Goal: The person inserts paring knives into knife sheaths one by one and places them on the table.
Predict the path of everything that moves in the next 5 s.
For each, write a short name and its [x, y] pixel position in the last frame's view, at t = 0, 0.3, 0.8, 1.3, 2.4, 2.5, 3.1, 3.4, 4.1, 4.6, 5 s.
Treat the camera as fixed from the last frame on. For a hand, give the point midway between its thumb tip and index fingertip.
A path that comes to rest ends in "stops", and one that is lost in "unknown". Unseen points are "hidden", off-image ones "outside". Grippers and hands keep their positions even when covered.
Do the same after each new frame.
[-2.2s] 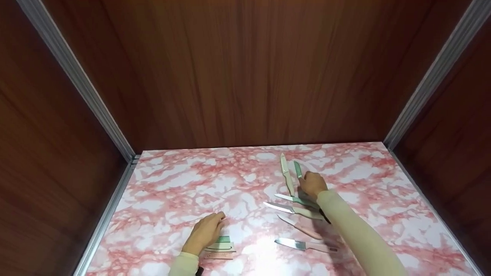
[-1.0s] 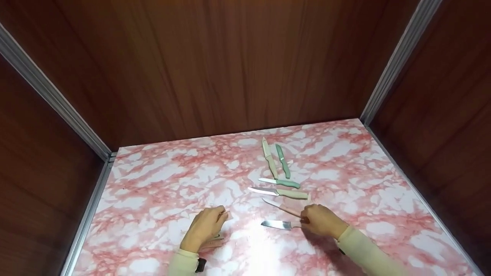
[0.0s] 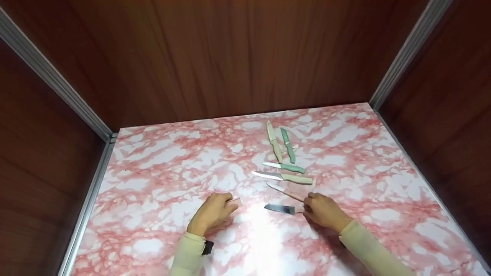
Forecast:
pink knife with wide blade: [295, 210] [296, 210] [293, 204] [288, 199] [284, 200] [284, 200] [285, 202] [285, 204] stops
pink slotted knife sheath: [234, 202] [235, 198] [237, 196] [241, 197] [244, 200] [245, 200] [245, 201] [245, 203] [251, 206] [253, 208] [255, 209]
left hand: [237, 204] [238, 201] [241, 199] [244, 199] [248, 202] [247, 202] [248, 203] [248, 204] [254, 207] [257, 208] [260, 209]
right hand: [308, 209] [308, 210] [304, 203] [298, 198] [295, 198] [294, 197] [295, 200] [295, 202] [294, 204] stops

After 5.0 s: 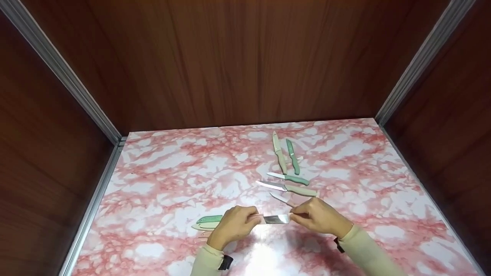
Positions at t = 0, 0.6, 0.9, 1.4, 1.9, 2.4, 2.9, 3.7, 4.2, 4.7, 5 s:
pink knife with wide blade: [288, 219] [288, 218] [284, 219] [282, 218] [282, 217] [281, 217] [281, 216] [281, 216] [280, 214] [284, 210] [289, 199]
pink slotted knife sheath: [259, 218] [260, 217] [264, 219] [265, 218] [267, 217] [269, 217] [270, 216] [272, 215] [273, 214] [269, 211] [270, 199]
left hand: [263, 218] [266, 217] [270, 218] [270, 218] [272, 217] [273, 217] [274, 216] [276, 215] [277, 214] [264, 210] [253, 205]
right hand: [295, 217] [294, 216] [293, 217] [292, 217] [291, 215] [292, 215] [291, 214] [287, 213] [288, 212] [289, 206] [295, 196]

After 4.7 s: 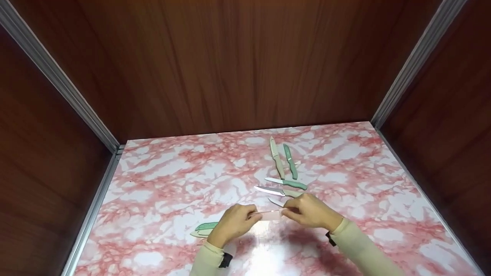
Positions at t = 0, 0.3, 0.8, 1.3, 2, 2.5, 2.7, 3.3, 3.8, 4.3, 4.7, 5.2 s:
pink knife with wide blade: [282, 215] [287, 204] [303, 181] [315, 171] [308, 162] [305, 161] stops
pink slotted knife sheath: [267, 216] [267, 205] [287, 176] [302, 163] [302, 152] stops
green knife sheath: [207, 226] [207, 226] [207, 226] [207, 226] [207, 226] [207, 226] [207, 226] [208, 214] [211, 213] [211, 212] [211, 210] [215, 212]
left hand: [262, 216] [251, 211] [231, 211] [220, 220] [218, 222] [218, 222] [217, 222] [216, 222] [220, 213] [219, 209] [222, 209] [224, 210]
right hand: [287, 211] [293, 201] [309, 181] [319, 170] [315, 162] [312, 163] [310, 162] [310, 160] [298, 174] [297, 183] stops

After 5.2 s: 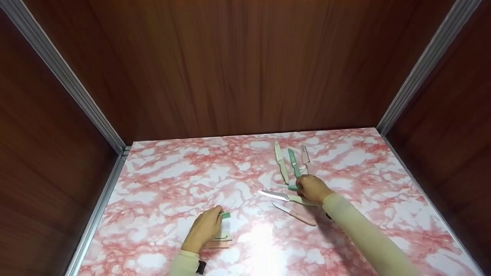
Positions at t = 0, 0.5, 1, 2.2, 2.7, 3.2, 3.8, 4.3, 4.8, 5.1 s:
small green paring knife: [292, 187] [295, 184] [295, 189] [284, 204] [284, 206] stops
green knife sheath: [225, 215] [238, 209] [248, 205] [254, 207] [254, 209] [254, 211] stops
left hand: [228, 213] [241, 208] [251, 205] [257, 207] [258, 209] stops
right hand: [301, 187] [305, 184] [302, 189] [290, 203] [289, 206] stops

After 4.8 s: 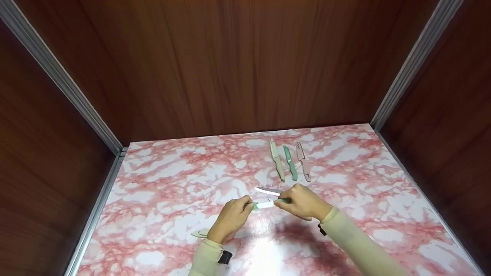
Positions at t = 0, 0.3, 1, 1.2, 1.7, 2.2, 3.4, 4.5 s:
small green paring knife: [278, 202] [277, 203] [275, 203] [275, 203] [274, 203] [274, 203] [273, 201] [307, 178]
green knife sheath: [253, 206] [254, 207] [256, 206] [257, 206] [258, 206] [259, 206] [258, 203] [291, 176]
left hand: [257, 204] [257, 204] [260, 204] [261, 204] [262, 204] [264, 204] [255, 203] [222, 224]
right hand: [282, 203] [281, 203] [278, 204] [277, 204] [277, 205] [277, 205] [278, 201] [311, 178]

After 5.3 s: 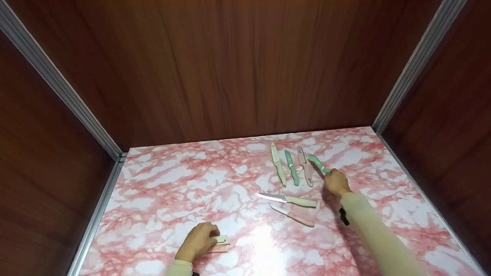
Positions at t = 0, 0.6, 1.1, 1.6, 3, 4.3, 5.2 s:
small green paring knife: [325, 171] [319, 168] stops
cream knife sheath: [220, 239] [219, 234] [220, 229] [222, 219] [232, 217] [246, 218] [244, 223]
left hand: [222, 236] [221, 237] [221, 236] [223, 225] [241, 210] [246, 207] [245, 208]
right hand: [333, 172] [326, 171] [321, 168] [324, 167] [298, 198] [299, 194] [297, 199]

